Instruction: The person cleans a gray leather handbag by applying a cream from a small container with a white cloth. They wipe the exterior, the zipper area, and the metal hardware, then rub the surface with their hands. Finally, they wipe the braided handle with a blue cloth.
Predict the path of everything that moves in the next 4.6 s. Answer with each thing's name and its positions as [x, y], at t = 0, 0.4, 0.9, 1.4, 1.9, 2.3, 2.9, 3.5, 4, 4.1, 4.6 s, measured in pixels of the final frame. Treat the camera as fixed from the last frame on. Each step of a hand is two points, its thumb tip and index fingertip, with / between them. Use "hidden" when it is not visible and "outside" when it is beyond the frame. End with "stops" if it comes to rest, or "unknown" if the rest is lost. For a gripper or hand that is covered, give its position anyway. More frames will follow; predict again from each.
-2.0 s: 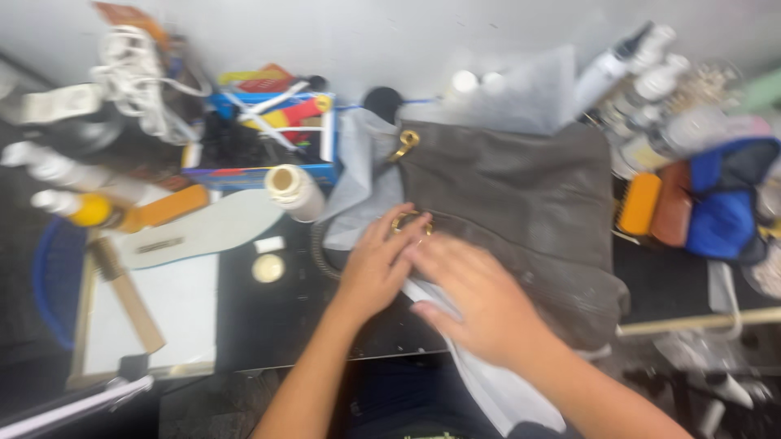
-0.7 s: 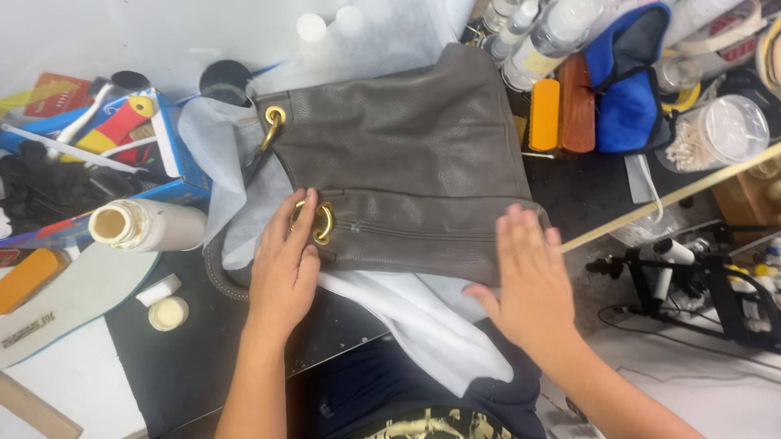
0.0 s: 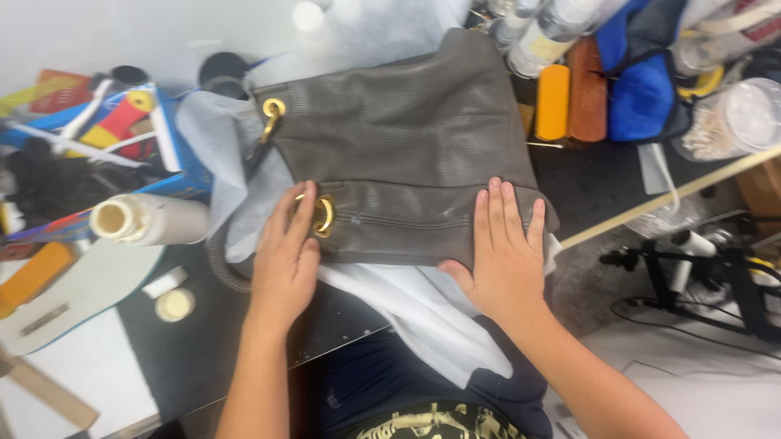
right hand: [439, 266]/[489, 197] [402, 335]/[376, 251] [402, 333]/[362, 265] [361, 285]/[335, 219] [393, 323]/[353, 255] [366, 308]/[348, 222] [379, 300]/[386, 213] [422, 329]/[423, 251] [417, 333]/[387, 256] [390, 332]/[352, 261] [364, 262]/[347, 228]

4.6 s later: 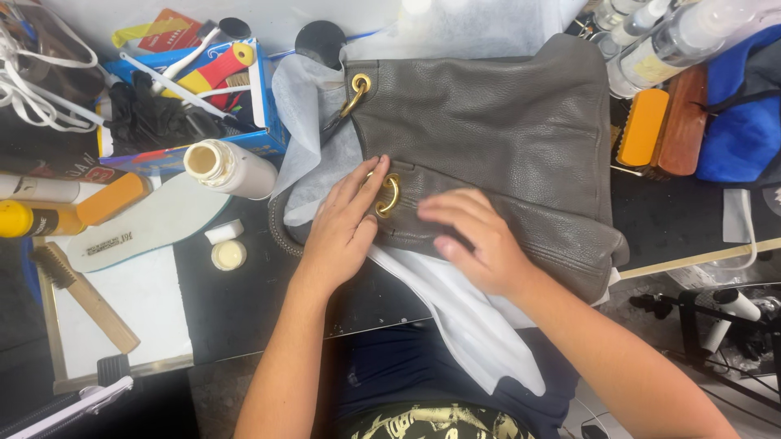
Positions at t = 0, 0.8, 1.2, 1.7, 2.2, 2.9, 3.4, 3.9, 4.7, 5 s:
left hand: [370, 222]/[385, 159] [369, 222]/[388, 160] [368, 221]/[386, 159] [369, 223]/[387, 163] [370, 223]/[387, 162] [371, 224]/[357, 163] [368, 225]/[349, 166] [366, 228]/[355, 163] [348, 241]/[356, 157] [349, 243]/[360, 159]
right hand: [431, 247]/[420, 211] [434, 278]/[417, 209] [420, 285]/[405, 213] [515, 334]/[526, 261] [482, 268]/[541, 203] [382, 248]/[377, 158] [401, 257]/[384, 183] [389, 254]/[375, 184] [410, 313]/[380, 244] [397, 300]/[372, 230]

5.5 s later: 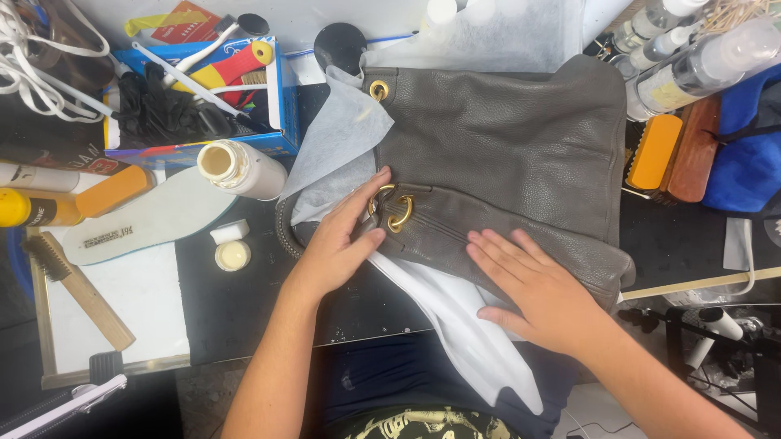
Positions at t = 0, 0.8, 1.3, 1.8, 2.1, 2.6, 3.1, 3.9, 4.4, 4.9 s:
gray leather handbag: [500, 178] [496, 177] [507, 180] [508, 182] [506, 185] [506, 185] [507, 187] [509, 192] [507, 189] [519, 202]
left hand: [379, 238]/[387, 172] [372, 241]/[384, 174] [410, 244]/[417, 182] [552, 305]/[513, 219] [437, 265]/[445, 201] [382, 255]/[404, 209] [387, 282]/[415, 239] [436, 316]/[431, 261] [650, 318]/[648, 284] [619, 349]/[625, 277]
right hand: [476, 321]/[469, 246] [556, 325]/[609, 264] [605, 297]/[651, 257] [608, 287]/[638, 254] [595, 311]/[647, 264] [566, 328]/[619, 277] [587, 330]/[603, 292] [607, 314]/[611, 302] [611, 317]/[615, 309] [614, 333]/[655, 319]

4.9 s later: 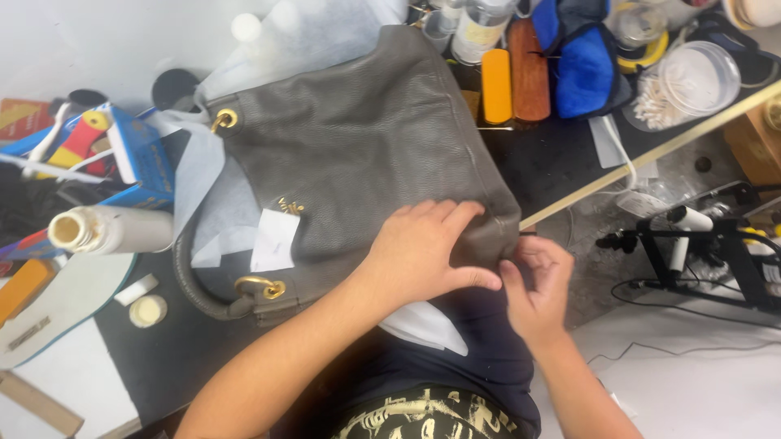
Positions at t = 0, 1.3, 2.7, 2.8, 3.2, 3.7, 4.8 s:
gray leather handbag: [369, 180] [347, 191] [315, 171] [314, 176] [304, 189] [305, 191] [231, 234]
small round lid of cream: [148, 311] [148, 311] [148, 311] [148, 311] [148, 311] [148, 311] [126, 336]
left hand: [491, 277]/[472, 212] [304, 349]/[309, 312] [261, 248]/[239, 229] [268, 269]/[245, 246] [288, 356]/[277, 331] [266, 342]/[256, 328] [152, 333]/[108, 353]
right hand: [505, 264]/[531, 237] [485, 280]/[500, 243] [495, 245]/[491, 172] [494, 264]/[487, 194] [504, 274]/[481, 200] [462, 249]/[437, 193] [122, 320]/[94, 314]

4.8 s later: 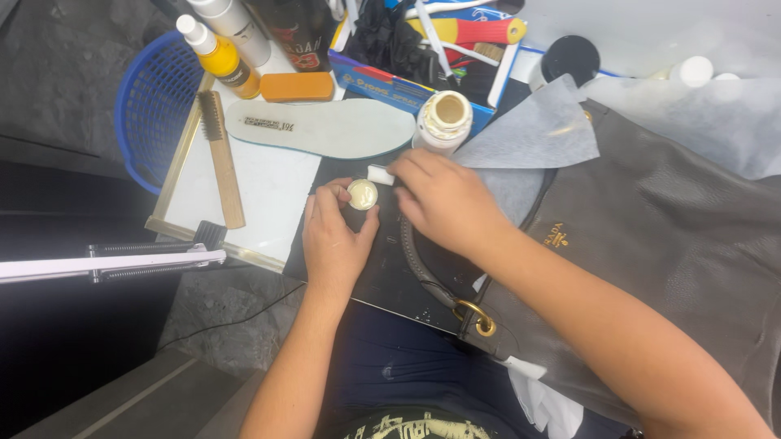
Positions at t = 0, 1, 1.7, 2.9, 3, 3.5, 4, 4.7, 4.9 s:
gray leather handbag: [647, 274] [647, 274] [647, 274] [658, 263] [663, 264] [675, 270] [693, 274] [674, 268] [675, 267]
small round lid of cream: [361, 194] [370, 202] [379, 211] [370, 196] stops
left hand: [375, 210]/[345, 196] [387, 227]/[356, 210] [391, 225]/[363, 214] [433, 243]/[408, 226] [439, 245]/[411, 233] [458, 259]/[426, 256] [462, 265]/[425, 266] [478, 278]/[434, 279] [479, 265]/[439, 267]
right hand: [402, 196]/[396, 173] [441, 217]/[430, 205] [407, 231]/[383, 206] [515, 186]/[486, 162] [529, 183]/[499, 157] [549, 174]/[513, 142] [489, 232]/[482, 162] [511, 180]/[510, 152] [458, 197]/[503, 193]

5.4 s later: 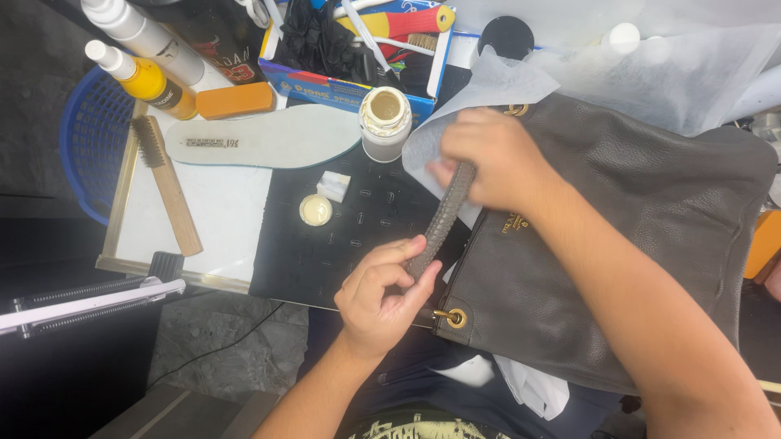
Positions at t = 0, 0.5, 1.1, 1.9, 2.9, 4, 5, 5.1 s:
gray leather handbag: [608, 244] [609, 255] [612, 255] [618, 258] [633, 246] [623, 255] [621, 267] [619, 264]
left hand: [437, 265]/[406, 279] [416, 287]/[386, 241] [411, 290]/[398, 239] [408, 293]/[394, 239] [460, 303]/[465, 278] [458, 299]/[466, 295] [449, 288]/[459, 298] [449, 287]/[458, 300]
right hand: [435, 172]/[458, 161] [360, 235]/[338, 213] [365, 222]/[334, 200] [422, 256]/[421, 261] [460, 220]/[473, 187] [482, 199]/[499, 235] [518, 183]/[507, 182] [515, 189]/[515, 183]

